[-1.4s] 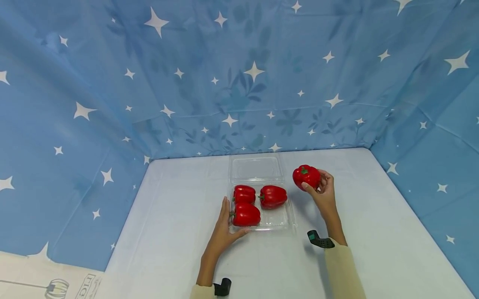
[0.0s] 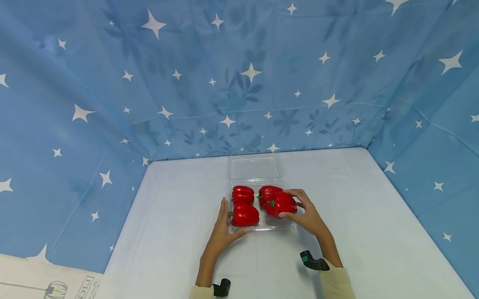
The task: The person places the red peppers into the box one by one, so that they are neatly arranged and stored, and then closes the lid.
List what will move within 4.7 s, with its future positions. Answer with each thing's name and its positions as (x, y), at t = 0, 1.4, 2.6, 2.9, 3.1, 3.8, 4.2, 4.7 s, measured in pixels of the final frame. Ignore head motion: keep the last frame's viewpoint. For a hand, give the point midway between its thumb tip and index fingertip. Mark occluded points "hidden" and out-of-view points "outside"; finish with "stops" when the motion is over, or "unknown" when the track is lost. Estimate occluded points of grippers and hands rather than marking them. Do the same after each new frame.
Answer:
red bell pepper: (281, 205) (275, 214) stops
right hand: (286, 204) (277, 214) (273, 213) (273, 214) (274, 214) (275, 212) (279, 209) (287, 198)

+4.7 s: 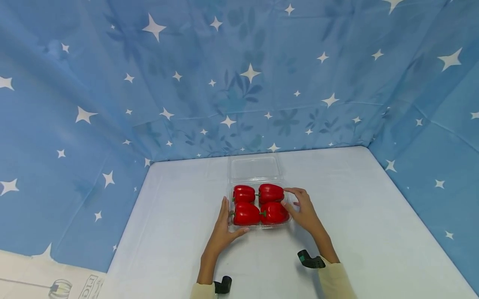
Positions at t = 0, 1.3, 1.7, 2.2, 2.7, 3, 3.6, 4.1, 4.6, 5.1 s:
clear plastic hinged box lid: (255, 167) (255, 167) (255, 167) (255, 159) (255, 156) (256, 163) (257, 189) (260, 200) stops
right hand: (287, 197) (287, 169) (287, 169) (288, 166) (289, 165) (291, 170) (296, 183) (296, 190) (297, 194) (301, 214)

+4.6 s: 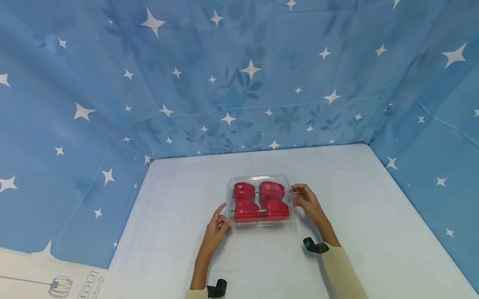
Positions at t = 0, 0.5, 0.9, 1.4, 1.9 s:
right hand: (298, 192) (301, 212) (301, 224) (299, 225) unknown

